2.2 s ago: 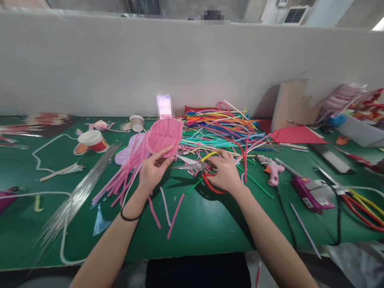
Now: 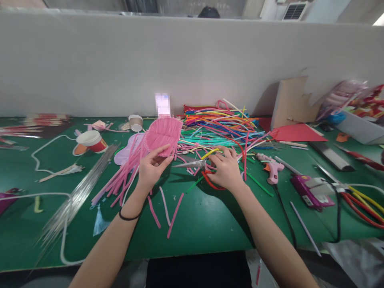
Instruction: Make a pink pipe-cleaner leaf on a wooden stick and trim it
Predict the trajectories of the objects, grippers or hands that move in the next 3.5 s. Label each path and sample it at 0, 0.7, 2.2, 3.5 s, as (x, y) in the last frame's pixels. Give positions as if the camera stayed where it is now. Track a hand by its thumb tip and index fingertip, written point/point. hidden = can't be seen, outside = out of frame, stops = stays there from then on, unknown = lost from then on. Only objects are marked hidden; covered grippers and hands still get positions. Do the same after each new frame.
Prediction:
pink pipe-cleaner leaf on a wooden stick: (163, 137) (162, 139) (190, 155) (197, 155)
scissors with red and yellow handles: (205, 166) (204, 166) (208, 173) (208, 173)
left hand: (174, 157)/(169, 146) (169, 154)/(166, 146) (168, 155)/(174, 165) (182, 166)/(180, 168)
right hand: (208, 167)/(207, 160) (208, 167)/(206, 162) (213, 150)/(201, 157) (209, 154)/(207, 158)

